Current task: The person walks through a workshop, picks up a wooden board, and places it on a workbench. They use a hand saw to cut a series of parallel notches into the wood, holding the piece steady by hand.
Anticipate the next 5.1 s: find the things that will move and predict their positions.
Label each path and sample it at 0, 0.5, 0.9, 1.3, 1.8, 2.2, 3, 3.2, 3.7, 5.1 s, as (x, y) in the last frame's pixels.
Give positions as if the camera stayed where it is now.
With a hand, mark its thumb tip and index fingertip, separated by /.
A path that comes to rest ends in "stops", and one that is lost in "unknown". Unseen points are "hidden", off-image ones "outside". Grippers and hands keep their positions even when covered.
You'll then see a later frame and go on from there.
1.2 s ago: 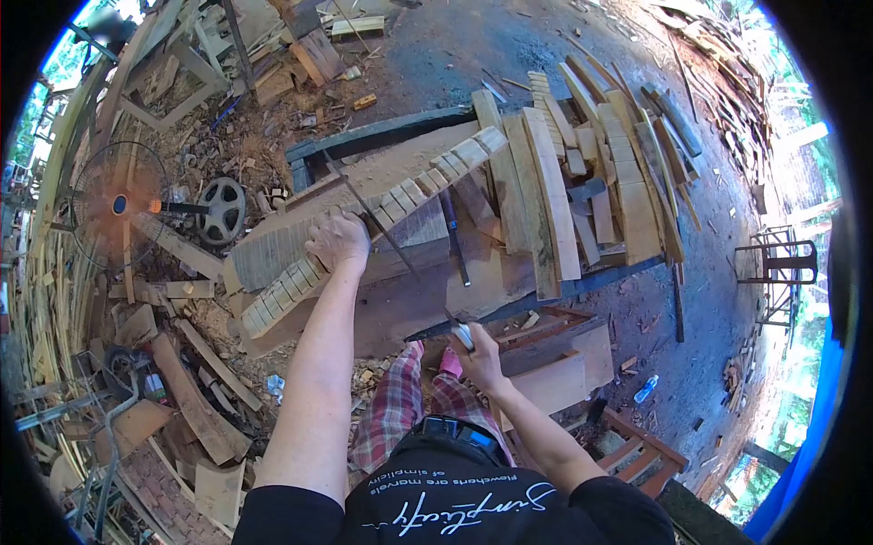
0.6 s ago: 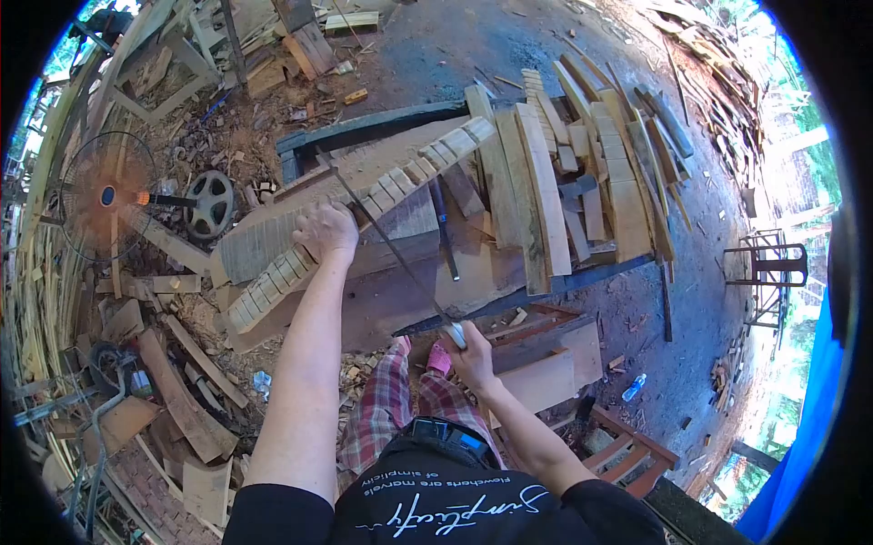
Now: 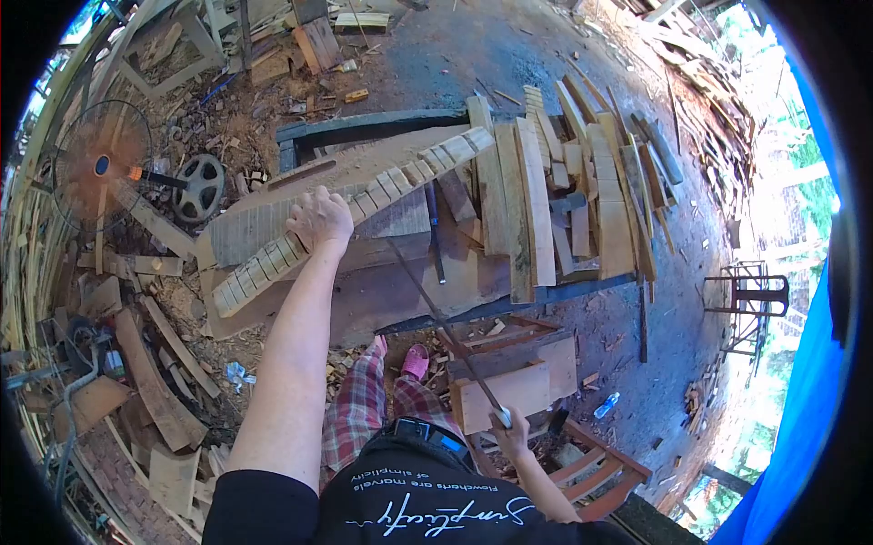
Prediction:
hand saw with white and black handle: (443, 324) (424, 257) (388, 229) (382, 219) (391, 236) (393, 240) (384, 220) (387, 228) (388, 230) (397, 254)
right hand: (490, 415)/(497, 409) (461, 348)/(470, 342) (415, 304)/(427, 303) (403, 285)/(419, 285) (417, 306)/(429, 303) (422, 318)/(434, 311) (416, 297)/(426, 293) (417, 307)/(428, 304) (421, 313)/(431, 308) (432, 334)/(439, 329)

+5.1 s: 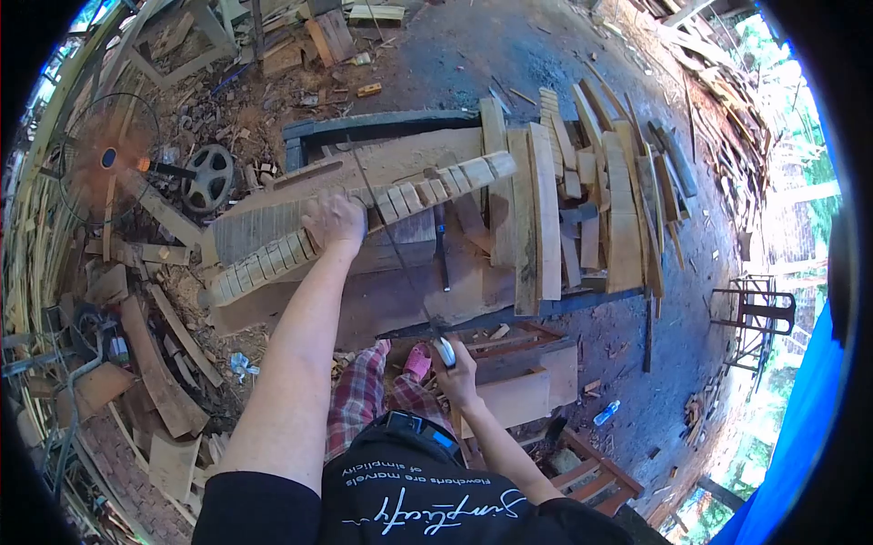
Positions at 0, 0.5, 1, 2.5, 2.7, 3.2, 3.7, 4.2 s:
hand saw with white and black handle: (401, 262) (408, 265) (399, 244) (399, 240) (373, 194) (378, 198) (443, 188) (577, 308)
left hand: (347, 199)/(338, 201) (346, 195)/(336, 193) (346, 190)/(335, 191) (347, 195)/(337, 192) (347, 196)/(337, 193) (352, 191)/(343, 189) (365, 193)/(352, 193) (391, 221)/(373, 190)
right hand: (433, 343)/(439, 339) (442, 352)/(452, 351) (428, 321)/(441, 308) (425, 311)/(441, 304) (401, 262)/(416, 258) (399, 263)/(414, 263) (473, 302)/(489, 293) (563, 343)/(573, 339)

